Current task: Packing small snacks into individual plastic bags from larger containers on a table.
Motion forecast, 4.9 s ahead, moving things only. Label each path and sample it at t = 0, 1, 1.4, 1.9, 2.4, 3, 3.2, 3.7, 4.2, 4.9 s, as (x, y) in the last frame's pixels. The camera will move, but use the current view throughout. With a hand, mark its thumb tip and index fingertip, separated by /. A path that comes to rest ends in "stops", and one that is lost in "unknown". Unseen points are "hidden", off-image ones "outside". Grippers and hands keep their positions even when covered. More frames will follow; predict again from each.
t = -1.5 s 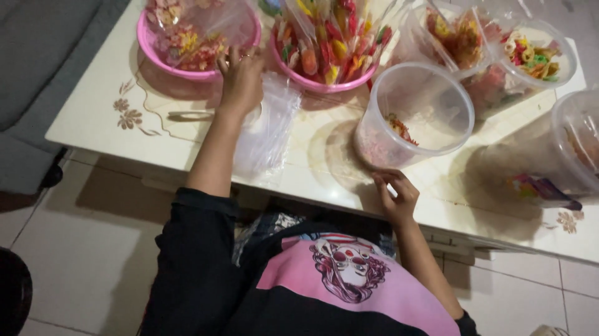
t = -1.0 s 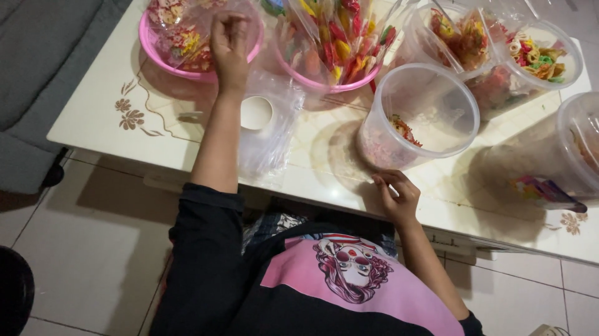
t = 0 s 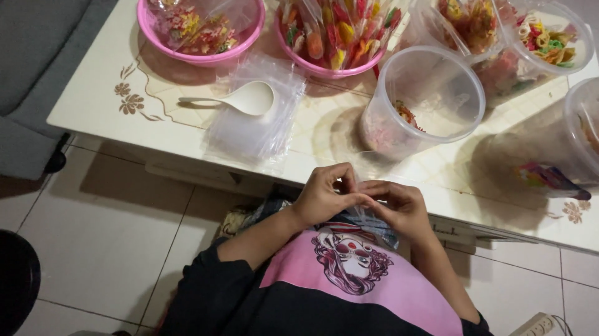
small clear plastic bag: (363, 191) (378, 183) (374, 176) (371, 192) (347, 165) (338, 157) (340, 157) (352, 170) (358, 173) (360, 153)
clear plastic tub of red and yellow snacks: (421, 105) (421, 105) (421, 105) (421, 105) (422, 109) (410, 126) (410, 126) (410, 131) stops
small clear plastic spoon: hidden hidden hidden hidden hidden hidden hidden hidden (394, 136) (406, 126)
left hand: (372, 199)/(354, 192) (386, 199)/(379, 158) (381, 183)/(369, 160) (380, 205)/(375, 175) (356, 187)/(342, 144) (356, 185)/(330, 134) (358, 186)/(333, 134) (362, 200)/(348, 145) (370, 208)/(359, 151) (374, 179)/(347, 133)
right hand: (362, 205)/(363, 194) (392, 175)/(398, 172) (389, 164)/(391, 174) (365, 204)/(371, 194) (407, 150)/(405, 136) (418, 121)/(415, 125) (423, 113)/(426, 119) (408, 116)/(410, 121) (408, 133)/(401, 128) (445, 117)/(430, 117)

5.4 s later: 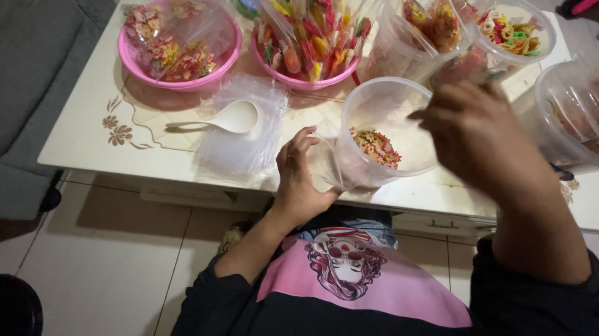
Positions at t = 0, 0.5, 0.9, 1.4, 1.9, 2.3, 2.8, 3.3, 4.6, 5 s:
small clear plastic bag: (330, 161) (338, 167) (338, 168) (342, 169) (339, 170) (348, 177) (344, 173) (342, 168) (343, 169) (346, 172)
small clear plastic spoon: (393, 125) (386, 134) (382, 139) (365, 156) (398, 111) (390, 124) (382, 138) (401, 123) hidden (376, 150)
left hand: (348, 187)/(318, 144) (352, 196)/(327, 146) (352, 195)/(326, 149) (356, 193)/(331, 148) (347, 193)/(327, 150) (354, 208)/(341, 156) (357, 200)/(335, 152) (360, 194)/(329, 148) (354, 192)/(331, 147) (360, 197)/(335, 150)
right hand: (419, 124)/(403, 122) (385, 142)/(381, 145) (411, 130)/(400, 130) (401, 144)/(383, 146) (421, 111)/(414, 111) (395, 147)/(392, 155) (411, 131)/(400, 133) (436, 118)/(424, 120) (380, 131)/(377, 137) (384, 144)/(379, 141)

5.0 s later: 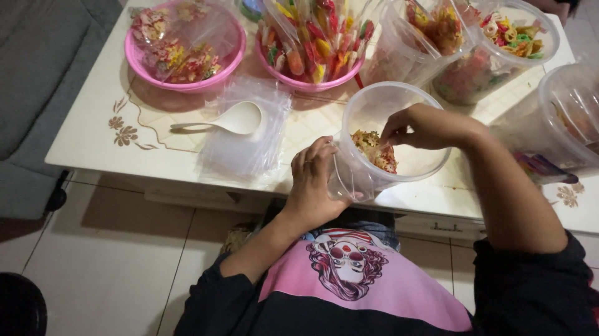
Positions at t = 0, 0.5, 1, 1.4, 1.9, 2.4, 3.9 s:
small clear plastic bag: (348, 173) (347, 168) (347, 168) (337, 168) (347, 174) (349, 175) (333, 166)
small clear plastic spoon: (378, 151) (387, 133) (368, 160) (395, 126) (389, 136) (383, 145) (379, 137)
left hand: (362, 198)/(338, 151) (363, 195)/(335, 149) (363, 195)/(334, 149) (354, 193)/(328, 147) (364, 202)/(338, 152) (364, 201)/(339, 151) (356, 189)/(324, 144)
right hand: (387, 144)/(381, 142) (421, 128)/(410, 128) (407, 152)/(388, 149) (420, 128)/(414, 122) (389, 150)/(380, 151) (410, 136)/(400, 138) (405, 145)/(399, 133)

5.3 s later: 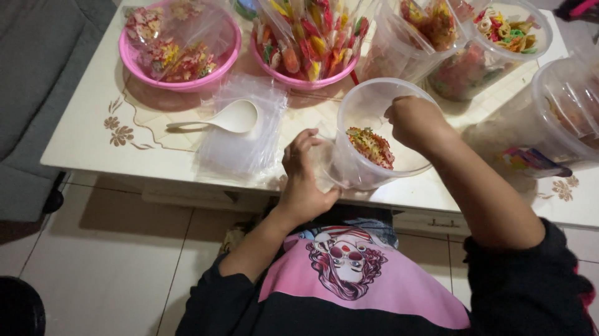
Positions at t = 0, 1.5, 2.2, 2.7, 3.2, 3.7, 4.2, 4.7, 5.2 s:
small clear plastic bag: (332, 163) (340, 165) (342, 167) (340, 167) (340, 166) (336, 164) (311, 170) (333, 176) (335, 167)
small clear plastic spoon: (379, 126) (365, 160) (373, 150) (377, 144) (373, 142) (375, 148) (376, 154) (377, 159) (388, 146)
left hand: (342, 188)/(322, 146) (355, 187)/(331, 147) (349, 192)/(332, 148) (348, 190)/(330, 147) (347, 191)/(330, 147) (348, 187)/(328, 146) (328, 174)/(296, 125) (352, 201)/(330, 144) (347, 191)/(327, 147)
right hand: (389, 122)/(391, 120) (410, 150)/(386, 154) (383, 160)/(379, 165) (397, 133)/(389, 137) (407, 133)/(392, 137) (401, 161)/(384, 158) (387, 133)/(382, 136) (389, 149)/(378, 156) (423, 130)/(405, 139)

